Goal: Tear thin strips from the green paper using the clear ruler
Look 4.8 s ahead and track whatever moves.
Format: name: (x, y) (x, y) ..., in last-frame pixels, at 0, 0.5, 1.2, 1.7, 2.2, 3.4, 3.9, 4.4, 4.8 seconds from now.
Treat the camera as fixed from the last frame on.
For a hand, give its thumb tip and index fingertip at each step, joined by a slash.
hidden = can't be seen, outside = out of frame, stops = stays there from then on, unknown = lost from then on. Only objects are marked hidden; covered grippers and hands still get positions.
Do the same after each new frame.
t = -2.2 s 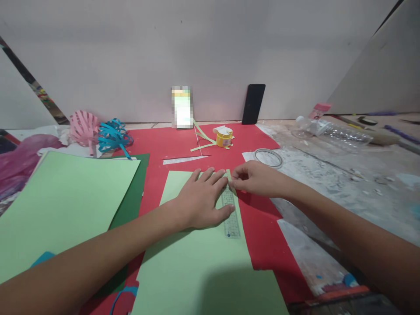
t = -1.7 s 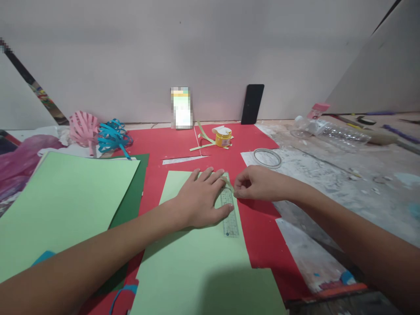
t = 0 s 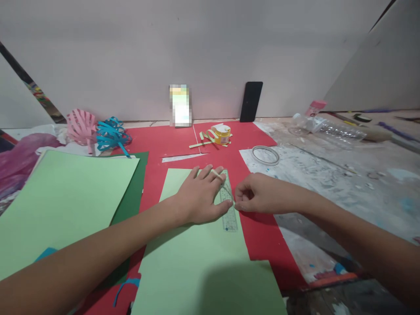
clear plastic ruler: (227, 201) (227, 202) (227, 201) (227, 201) (228, 200) (220, 187) (227, 224) stops
thin green paper strip: (223, 181) (223, 188) (215, 202) (209, 209) (222, 229) (227, 166) (235, 172) (227, 183) (228, 223)
left hand: (233, 203)/(227, 178) (233, 203)/(227, 176) (229, 205)/(227, 178) (234, 204)/(226, 178) (234, 204)/(228, 178) (229, 190)/(221, 164) (237, 230)/(226, 192) (238, 238)/(228, 194) (235, 237)/(226, 194)
right hand: (242, 206)/(249, 211) (240, 204)/(251, 207) (239, 210)/(247, 216) (244, 218)/(250, 224) (243, 222)/(251, 230) (231, 194)/(244, 198) (232, 188)/(244, 193) (235, 204)/(241, 206) (240, 208)/(244, 212)

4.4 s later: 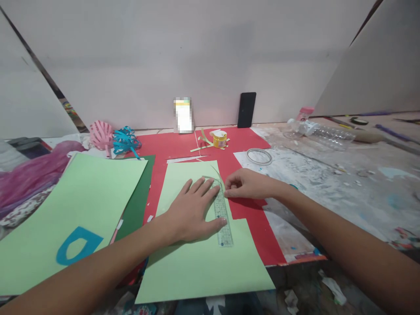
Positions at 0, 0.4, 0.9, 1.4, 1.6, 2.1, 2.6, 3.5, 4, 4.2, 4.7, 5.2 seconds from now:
clear plastic ruler: (221, 214) (220, 213) (222, 214) (222, 212) (222, 213) (222, 215) (222, 215) (221, 216) (222, 216) (222, 215) (223, 216) (216, 229)
thin green paper strip: (220, 179) (220, 211) (203, 200) (203, 202) (200, 200) (214, 208) (214, 211) (204, 219) (206, 222) (204, 220) (208, 223) (216, 229)
left hand: (227, 222)/(221, 188) (226, 222)/(220, 189) (226, 222)/(219, 188) (226, 222)/(220, 190) (226, 221)/(219, 189) (227, 223)/(221, 191) (226, 223)/(220, 190) (226, 224)/(219, 190) (226, 224)/(220, 191) (225, 223)/(219, 191) (224, 223)/(219, 190) (206, 235)/(219, 206)
right hand: (226, 195)/(232, 198) (231, 199)/(235, 202) (229, 199)/(236, 203) (231, 201)/(236, 203) (231, 200)/(236, 202) (228, 200)/(236, 203) (229, 206)/(237, 208) (231, 215)/(241, 218) (231, 215)/(240, 221) (232, 219)/(241, 222) (232, 218)/(243, 222) (231, 215)/(241, 218)

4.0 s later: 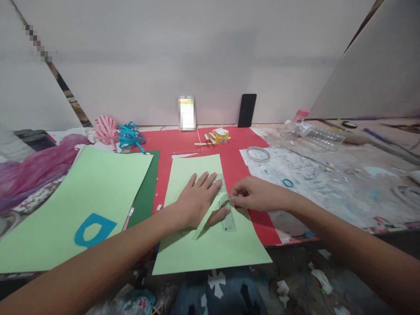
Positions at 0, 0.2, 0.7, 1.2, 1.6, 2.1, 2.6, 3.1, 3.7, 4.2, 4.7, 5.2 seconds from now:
clear plastic ruler: (225, 205) (225, 204) (226, 205) (220, 216) (220, 212) (216, 213) (218, 211) (218, 210) (220, 210) (219, 210) stops
notched light green paper sheet: (203, 215) (203, 215) (203, 215) (203, 215) (204, 218) (200, 211) (198, 207) stops
thin green paper strip: (211, 209) (210, 207) (213, 211) (224, 218) (223, 215) (230, 214) (232, 209) (231, 207) (235, 208) (241, 210) (247, 212) (248, 212)
left hand: (229, 211)/(223, 183) (228, 211)/(222, 184) (228, 210)/(223, 183) (211, 220)/(223, 196) (223, 222)/(215, 205) (217, 217)/(222, 208) (230, 216)/(221, 210) (230, 215)/(225, 207) (229, 216)/(226, 211) (230, 217)/(225, 210) (230, 217)/(222, 211) (230, 218)/(221, 212)
right hand: (234, 203)/(242, 208) (235, 206)/(243, 209) (235, 206)/(245, 209) (234, 203)/(243, 206) (233, 202)/(243, 204) (236, 200)/(242, 202) (234, 196)/(238, 199) (233, 198)/(234, 200) (234, 198)/(236, 200) (235, 200)/(234, 202) stops

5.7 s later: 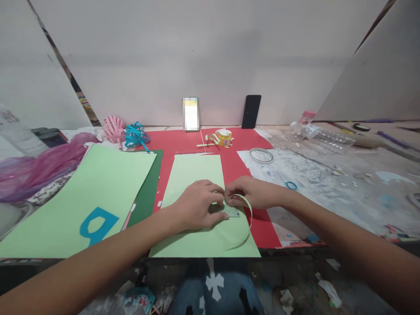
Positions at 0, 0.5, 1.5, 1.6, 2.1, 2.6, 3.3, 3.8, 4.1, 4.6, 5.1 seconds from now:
clear plastic ruler: (215, 210) (216, 211) (207, 206) (207, 206) (207, 206) (207, 206) (208, 173) (213, 182) (214, 187) (214, 186) (215, 190)
notched light green paper sheet: (200, 208) (200, 208) (200, 208) (200, 208) (200, 208) (200, 208) (200, 208) (206, 222) (207, 226) (202, 217) (201, 220)
thin green paper strip: (251, 214) (273, 188) (226, 139) (222, 133) (222, 130) (216, 137) stops
right hand: (234, 204)/(232, 209) (242, 181)/(243, 186) (221, 142)/(223, 131) (221, 142)/(223, 134) (223, 140)/(227, 137) (229, 142)/(235, 130) (226, 179)/(233, 175) (218, 173)/(216, 174) (222, 164)/(218, 163) (227, 165)/(225, 168) (225, 166)/(225, 169)

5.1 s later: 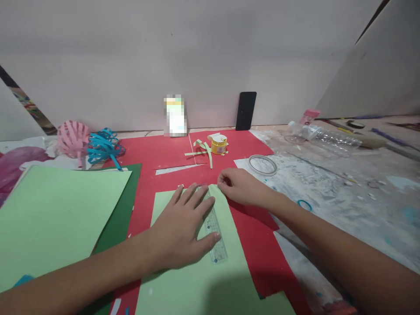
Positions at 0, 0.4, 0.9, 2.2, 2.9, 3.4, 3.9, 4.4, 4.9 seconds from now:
clear plastic ruler: (213, 226) (215, 225) (223, 224) hidden (223, 225) stops
left hand: (220, 235)/(217, 199) (224, 236)/(213, 194) (232, 234)/(220, 192) unknown
right hand: (223, 185)/(223, 189) (222, 184)/(220, 184) (224, 186)/(220, 183) (224, 186)/(220, 181) stops

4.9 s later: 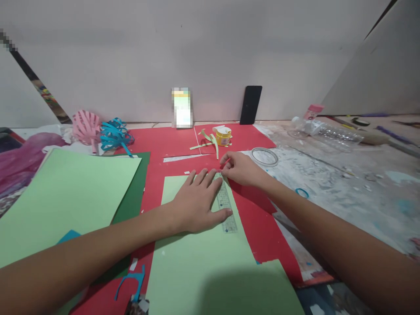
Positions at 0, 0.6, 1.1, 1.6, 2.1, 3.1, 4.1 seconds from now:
thin green paper strip: (220, 173) (223, 175) (224, 177) (222, 177) (224, 180) (224, 186) (227, 185)
right hand: (227, 173)/(222, 167) (230, 181)/(225, 170) (230, 182)/(226, 170) (231, 187)/(226, 176) (235, 191)/(228, 181) (237, 198)/(230, 188) (238, 199)/(233, 187)

